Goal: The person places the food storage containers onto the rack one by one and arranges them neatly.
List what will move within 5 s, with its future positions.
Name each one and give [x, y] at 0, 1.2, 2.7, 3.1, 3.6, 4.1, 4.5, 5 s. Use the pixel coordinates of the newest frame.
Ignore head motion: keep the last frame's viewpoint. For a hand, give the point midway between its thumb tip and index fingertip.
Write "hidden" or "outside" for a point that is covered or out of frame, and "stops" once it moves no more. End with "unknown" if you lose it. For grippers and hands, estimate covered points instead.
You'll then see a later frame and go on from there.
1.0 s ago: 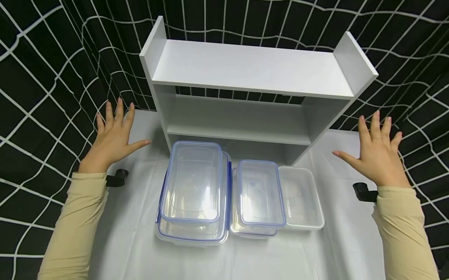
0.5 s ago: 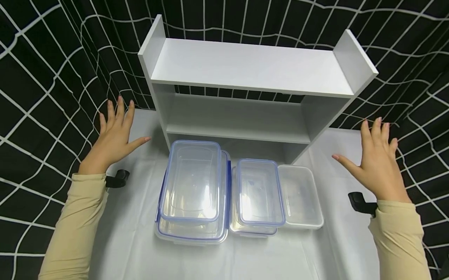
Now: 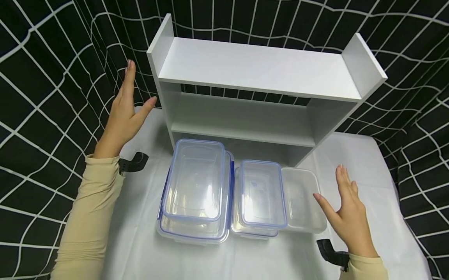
deep clear container with blue-rimmed lid: [263, 194] [263, 194] [256, 192] [257, 192] [258, 193] [257, 192] [260, 191] [264, 181]
left hand: [162, 86] [172, 54] stops
right hand: [326, 176] [278, 199] [271, 202] [272, 202] [273, 203] [272, 201] [275, 201] [281, 195]

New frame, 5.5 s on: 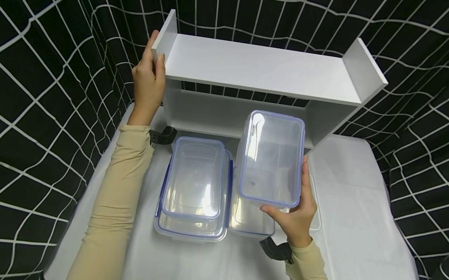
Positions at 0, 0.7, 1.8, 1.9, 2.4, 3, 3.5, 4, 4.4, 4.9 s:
deep clear container with blue-rimmed lid: [272, 159] [272, 118] [249, 67] [247, 65] [244, 60] [241, 58] [229, 48] [215, 42] stops
right hand: [288, 181] [288, 147] [271, 93] [270, 90] [270, 73] [273, 78] [260, 67] [247, 61] [249, 68] [276, 107]

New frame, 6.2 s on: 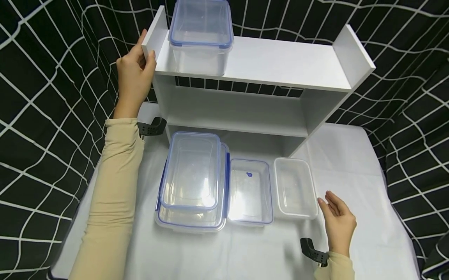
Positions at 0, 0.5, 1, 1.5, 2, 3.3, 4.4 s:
clear container with white lid: [295, 188] [295, 188] [294, 188] [293, 187] [295, 182] [293, 175] [299, 179]
right hand: [323, 189] [310, 199] [308, 202] [307, 200] [309, 196] [310, 191] [315, 196]

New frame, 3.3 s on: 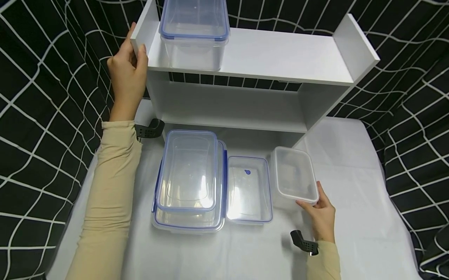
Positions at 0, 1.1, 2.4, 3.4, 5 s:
clear container with white lid: [293, 177] [297, 180] [293, 178] [295, 178] [327, 164]
right hand: [309, 187] [314, 192] [305, 191] [306, 189] [331, 189]

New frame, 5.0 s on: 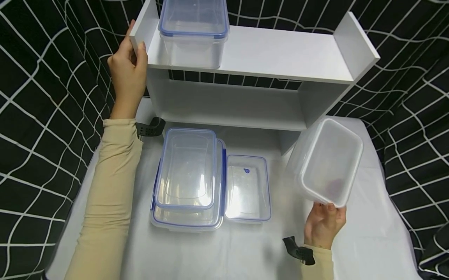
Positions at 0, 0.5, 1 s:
clear container with white lid: [327, 163] [350, 147] hidden
right hand: [330, 188] [349, 182] unknown

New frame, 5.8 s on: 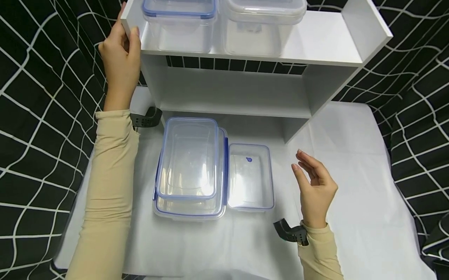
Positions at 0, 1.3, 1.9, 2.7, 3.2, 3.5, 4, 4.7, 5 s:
clear container with blue vent on lid: [250, 177] [250, 177] [250, 177] [250, 177] [254, 175] [261, 172] [268, 168] [282, 161] [289, 158]
right hand: [300, 157] [283, 181] [272, 187] [268, 190] [273, 187] [279, 184] [286, 183] [302, 180] [306, 181]

